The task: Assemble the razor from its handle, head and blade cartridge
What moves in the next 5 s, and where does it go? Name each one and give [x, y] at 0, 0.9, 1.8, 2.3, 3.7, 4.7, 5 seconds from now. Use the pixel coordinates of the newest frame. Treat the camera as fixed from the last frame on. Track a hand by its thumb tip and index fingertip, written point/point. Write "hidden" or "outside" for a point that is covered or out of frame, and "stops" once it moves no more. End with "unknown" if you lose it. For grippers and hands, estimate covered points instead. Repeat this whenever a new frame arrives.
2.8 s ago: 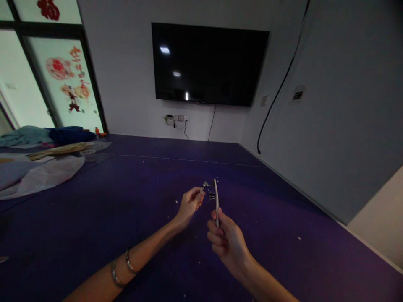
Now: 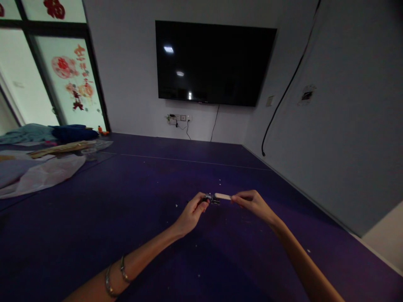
razor handle: [204, 200] [207, 212] [210, 215] [203, 201] stops
white toothbrush: [232, 198] [228, 200] [230, 198] [234, 196] [224, 207] [231, 197] [230, 199]
left hand: [207, 201]/[209, 206] [212, 205]/[214, 209] [214, 206]/[216, 209] [207, 202]/[209, 206] stops
right hand: [231, 198]/[232, 207] [230, 199]/[232, 207] [229, 198]/[230, 206] [236, 196]/[231, 197] [228, 205]/[221, 205] [235, 202]/[227, 202] [235, 204]/[227, 203]

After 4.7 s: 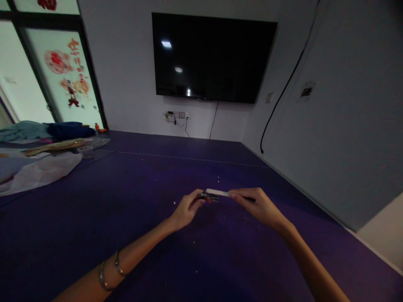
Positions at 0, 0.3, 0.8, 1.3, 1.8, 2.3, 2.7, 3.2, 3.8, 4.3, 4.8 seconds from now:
razor handle: [200, 197] [200, 197] [200, 199] [200, 202] [200, 204] [201, 204] [201, 204] [201, 204] [201, 204] [196, 202] [200, 210]
white toothbrush: [229, 195] [228, 197] [221, 193] [212, 217] [204, 231] [207, 225] [211, 220] [209, 224] [211, 219] [216, 201] [213, 194]
left hand: [205, 200]/[210, 201] [205, 200]/[210, 201] [204, 196]/[207, 201] [205, 199]/[207, 202] [205, 199]/[207, 200] [207, 200]/[208, 201] [206, 199]/[207, 199] [206, 199]/[208, 198] [206, 199]/[207, 200] [202, 194]/[202, 197] [204, 204]/[205, 208]
right hand: [232, 199]/[224, 199] [232, 201]/[224, 200] [224, 199]/[220, 206] [211, 211]/[207, 217] [206, 219]/[200, 231] [208, 217]/[201, 229] [211, 217]/[204, 228] [212, 216]/[205, 227] [212, 215]/[206, 227] [215, 196]/[211, 201] [214, 192]/[216, 201]

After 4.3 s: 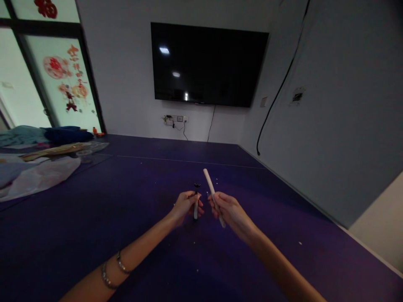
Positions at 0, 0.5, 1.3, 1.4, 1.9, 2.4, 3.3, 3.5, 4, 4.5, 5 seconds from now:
razor handle: [196, 203] [199, 211] [201, 214] [201, 214] [202, 216] [201, 215] [197, 201] stops
white toothbrush: [214, 198] [212, 194] [212, 196] [214, 195] [213, 197] [215, 197] [221, 197] [213, 209] [203, 215] stops
left hand: [201, 195]/[201, 198] [204, 205]/[205, 208] [206, 208]/[204, 211] [205, 209]/[204, 211] [207, 209]/[205, 211] [207, 208]/[204, 209] [203, 196]/[203, 194] stops
right hand: [214, 196]/[210, 201] [213, 193]/[215, 202] [212, 195]/[217, 204] [213, 194]/[218, 204] [213, 196]/[219, 205] [215, 197]/[220, 206] [218, 192]/[218, 201] [212, 203]/[214, 209] [204, 209]/[206, 210] [213, 198]/[214, 200] [215, 198]/[211, 198]

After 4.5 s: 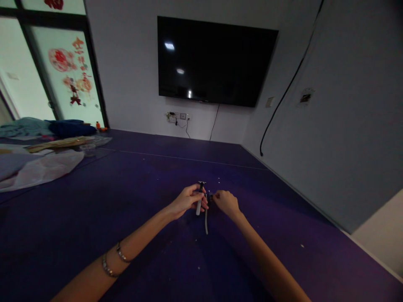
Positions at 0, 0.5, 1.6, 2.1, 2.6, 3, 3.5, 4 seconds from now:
razor handle: [200, 200] [198, 200] [199, 202] [200, 203] [204, 205] stops
dark razor blade cartridge: hidden [213, 197] [213, 197] [215, 196] [211, 188] [209, 188] stops
left hand: [206, 195]/[205, 194] [204, 195]/[204, 194] [205, 197]/[204, 195] [206, 199]/[205, 196] [212, 208]/[204, 203] [215, 210]/[207, 204] [214, 210]/[206, 207] [213, 209]/[205, 207]
right hand: [215, 197]/[216, 200] [217, 198]/[213, 197] [218, 198]/[213, 199] [220, 196]/[215, 195] [217, 190]/[214, 188] stops

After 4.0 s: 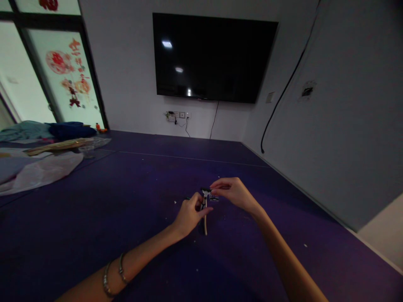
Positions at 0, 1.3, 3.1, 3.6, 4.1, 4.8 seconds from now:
left hand: [212, 209]/[204, 206] [212, 206]/[202, 207] [197, 190]/[195, 198] [196, 192]/[194, 198] [186, 197]/[186, 195] [189, 200]/[190, 199]
right hand: [213, 192]/[211, 190] [212, 191]/[215, 192] [199, 207]/[202, 212] [201, 206]/[204, 211] [217, 202]/[215, 192] [216, 203]/[214, 192]

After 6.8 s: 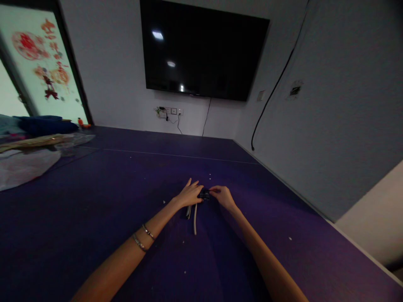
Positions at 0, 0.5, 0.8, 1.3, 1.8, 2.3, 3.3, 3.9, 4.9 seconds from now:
razor handle: [189, 210] [189, 210] [189, 210] [189, 210] [189, 210] [190, 204] [199, 199] [251, 210] [253, 211]
white toothbrush: [195, 214] [195, 214] [195, 214] [195, 214] [195, 214] [195, 214] [195, 214] [197, 211] [214, 203]
dark razor blade cartridge: hidden hidden hidden hidden hidden [190, 193] [202, 182] [245, 195] [247, 198]
left hand: [202, 200]/[205, 188] [202, 199]/[205, 190] [202, 200]/[205, 195] [202, 200]/[205, 196] [198, 191]/[197, 186] [193, 210]/[187, 212] [201, 204]/[197, 206] [200, 214]/[194, 216] [211, 214]/[207, 215]
right hand: [211, 192]/[209, 190] [209, 193]/[206, 192] [210, 194]/[206, 193] [211, 192]/[209, 192] [215, 190]/[213, 190] [216, 191]/[213, 190] [198, 191]/[198, 191] [249, 204]/[248, 207] [212, 199]/[211, 197]

